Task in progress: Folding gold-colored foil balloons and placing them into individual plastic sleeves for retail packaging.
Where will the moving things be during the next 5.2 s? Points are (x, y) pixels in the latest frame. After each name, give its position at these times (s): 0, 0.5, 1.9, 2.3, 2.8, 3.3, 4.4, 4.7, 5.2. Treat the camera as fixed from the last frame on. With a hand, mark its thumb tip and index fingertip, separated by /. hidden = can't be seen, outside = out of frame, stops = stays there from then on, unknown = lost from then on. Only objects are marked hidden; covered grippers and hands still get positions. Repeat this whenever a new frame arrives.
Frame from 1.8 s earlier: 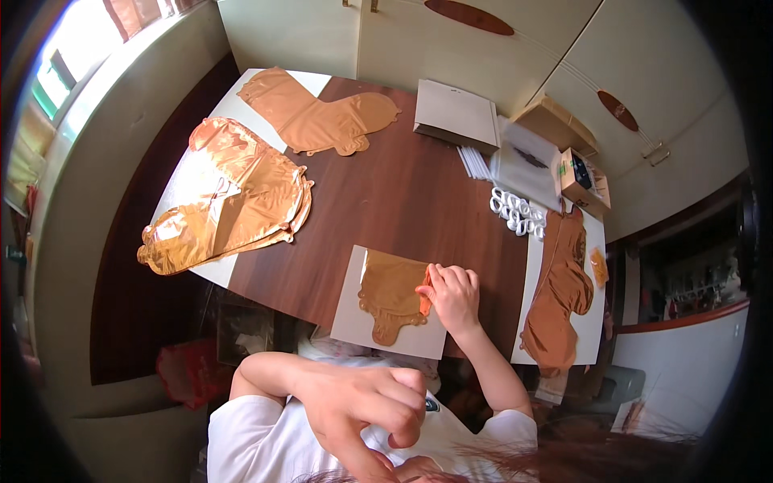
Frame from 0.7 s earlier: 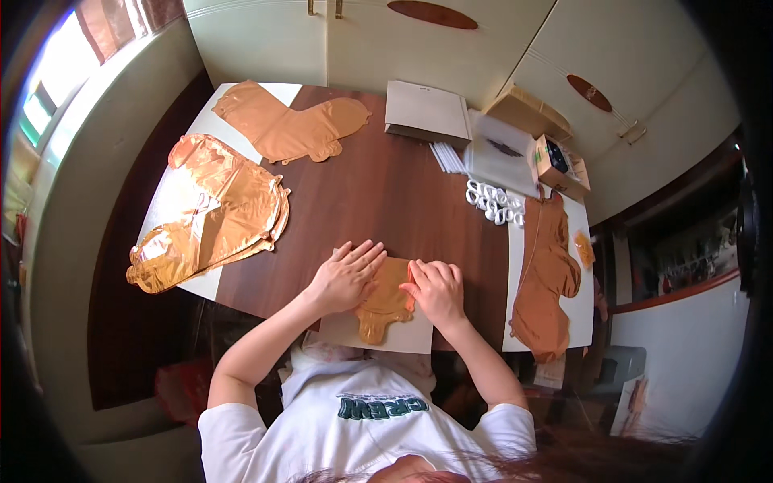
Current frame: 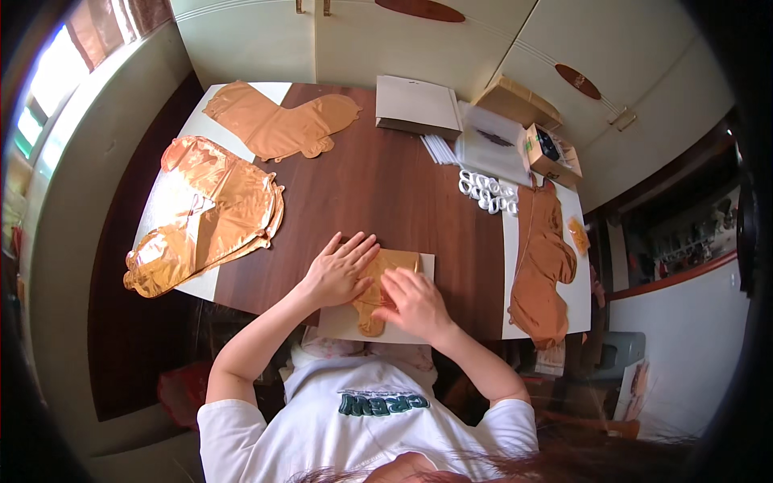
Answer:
right hand: (381, 308)/(389, 274) (377, 305)/(379, 283) (378, 312)/(379, 298) (386, 282)/(383, 271) (380, 307)/(384, 298) (371, 341)/(380, 306) (380, 292)/(398, 252) (383, 300)/(404, 254) (383, 311)/(402, 269)

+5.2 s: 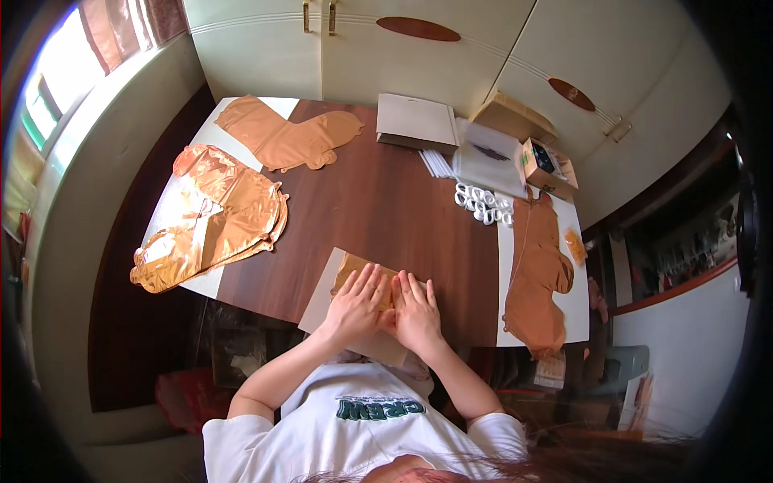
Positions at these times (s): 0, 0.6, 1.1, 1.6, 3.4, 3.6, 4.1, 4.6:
cardboard backing card: (365, 308) (358, 311) (360, 314) (360, 314) (348, 321) (282, 302) (275, 256) (275, 256)
left hand: (391, 313)/(381, 276) (390, 321)/(384, 282) (390, 324)/(385, 287) (392, 325)/(386, 291) (324, 345)/(328, 346) (257, 325)/(261, 325) (358, 319)/(358, 289) (385, 326)/(376, 289)
right hand: (379, 317)/(398, 277) (402, 290)/(380, 270) (408, 291)/(353, 266) (416, 295)/(351, 267) (423, 300)/(358, 264) (424, 300)/(359, 264) (426, 305)/(367, 260) (428, 308)/(368, 261)

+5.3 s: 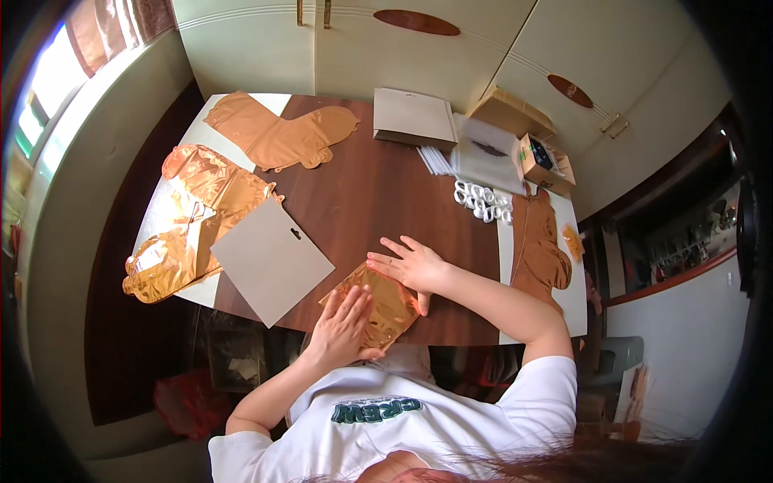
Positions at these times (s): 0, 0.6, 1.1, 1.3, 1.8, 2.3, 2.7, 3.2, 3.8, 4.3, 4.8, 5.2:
folded gold foil balloon: (374, 309) (358, 314) (269, 304) (299, 300) (357, 276) (350, 279) (350, 275) (352, 279) (353, 282) (353, 281) (338, 315) (338, 314)
cardboard backing card: (273, 261) (273, 261) (279, 259) (320, 281) (361, 282) (357, 280) (357, 279) (358, 280) (358, 280) (358, 280) (342, 311) (345, 310)
left hand: (382, 350)/(373, 300) (350, 337)/(358, 321) (231, 306)/(240, 292) (263, 288)/(273, 288) (337, 251)/(344, 257) (329, 253)/(335, 259) (332, 255)/(319, 254) (358, 308)/(352, 262) (351, 317)/(347, 257) (338, 309)/(321, 258) (308, 338)/(313, 340) (315, 333)/(319, 341)
right hand: (430, 313)/(369, 260) (418, 322)/(368, 250) (333, 284)/(318, 258) (376, 307)/(362, 281) (395, 280)/(391, 246) (373, 299)/(372, 247) (376, 304)/(376, 244) (377, 307)/(378, 244) (386, 319)/(380, 247) (386, 319)/(381, 247) unknown

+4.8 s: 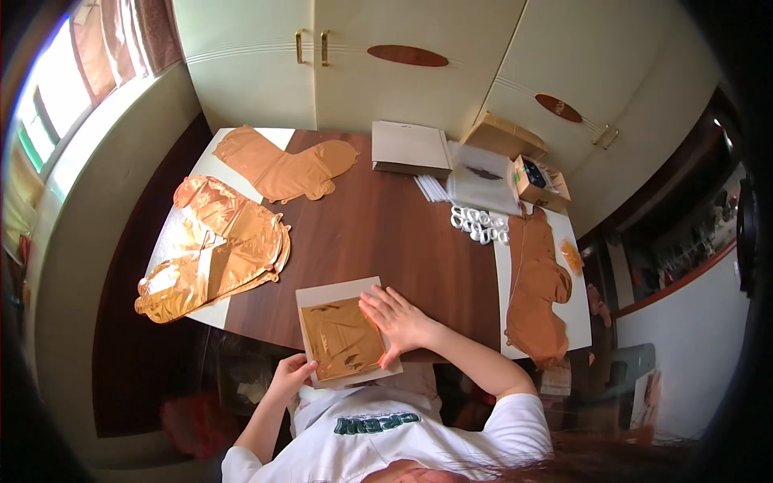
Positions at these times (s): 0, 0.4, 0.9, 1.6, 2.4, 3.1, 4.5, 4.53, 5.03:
folded gold foil balloon: (344, 338) (344, 337) (343, 347) (337, 345) (334, 336) (342, 337) (363, 333) stops
cardboard backing card: (348, 333) (350, 332) (347, 341) (343, 339) (333, 329) (340, 330) (361, 328) stops
clear plastic sleeve: (483, 179) (483, 179) (478, 178) (478, 193) (393, 282) (382, 289) (375, 293) (375, 294) (364, 312)
left hand: (316, 360)/(320, 361) (322, 355)/(326, 363) (323, 371)/(331, 372) (326, 372)/(333, 372) (335, 366)/(342, 371) (337, 361)/(345, 371) (353, 366)/(357, 363) stops

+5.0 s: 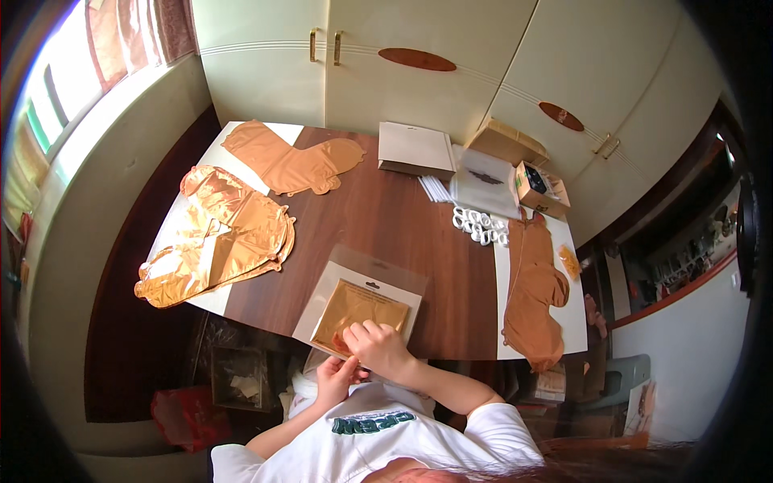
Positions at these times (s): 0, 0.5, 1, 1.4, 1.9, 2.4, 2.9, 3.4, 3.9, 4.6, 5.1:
folded gold foil balloon: (361, 322) (363, 322) (365, 318) (365, 308) (367, 310) (368, 311) (368, 311) (373, 302) (382, 300) stops
cardboard backing card: (359, 316) (361, 318) (362, 312) (362, 304) (364, 305) (365, 306) (364, 306) (371, 302) (386, 304) stops
clear plastic sleeve: (364, 304) (362, 312) (362, 310) (362, 305) (364, 307) (365, 307) (364, 308) (371, 303) (386, 304) stops
small white ribbon coil: hidden hidden hidden hidden hidden hidden (486, 240) (486, 240) (484, 240) (396, 309) hidden
left hand: (352, 357)/(355, 357) (332, 355)/(356, 358) (325, 353)/(362, 353) (336, 353)/(364, 350) (337, 343)/(337, 328) (338, 341)/(340, 327) (339, 342)/(342, 330) (336, 329)/(343, 316) (346, 298)/(356, 287) (354, 301)/(358, 292) (352, 318)/(358, 299)
right hand: (354, 341)/(357, 339) (354, 362)/(348, 345) (356, 353)/(350, 338) (360, 344)/(361, 328) (384, 351)/(385, 329) (390, 348)/(388, 335) (394, 346)/(390, 336) (406, 326)/(402, 321) (479, 240)/(483, 239) (406, 312)/(406, 310) (373, 351)/(381, 315)

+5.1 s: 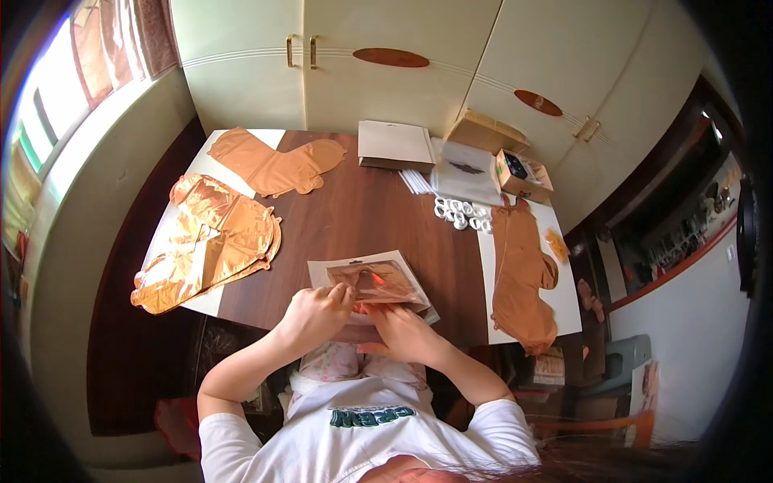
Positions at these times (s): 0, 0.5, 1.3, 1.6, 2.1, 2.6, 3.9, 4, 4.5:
folded gold foil balloon: (372, 287) (364, 285) (358, 290) (358, 290) (359, 289) hidden (357, 288) stops
cardboard backing card: (370, 291) (360, 285) (353, 290) (352, 289) (352, 286) hidden (351, 286) stops
clear plastic sleeve: (370, 292) (360, 287) (353, 292) (353, 291) (353, 289) hidden (351, 289) stops
thin white plastic straw: hidden hidden (432, 188) (431, 215) (418, 333) (410, 329) (394, 278) (394, 277) (401, 273)
left hand: (340, 310)/(345, 292) (336, 320)/(339, 304) (338, 316)/(339, 301) (357, 314)/(361, 282) (365, 326)/(366, 285) unknown
right hand: (363, 342)/(368, 306) (414, 254)/(413, 251) (439, 198)/(440, 199) (440, 230)/(444, 232) (430, 345)/(435, 347) (414, 343)/(421, 347) (406, 314)/(399, 307) (406, 314)/(400, 308) (407, 309)/(405, 303)

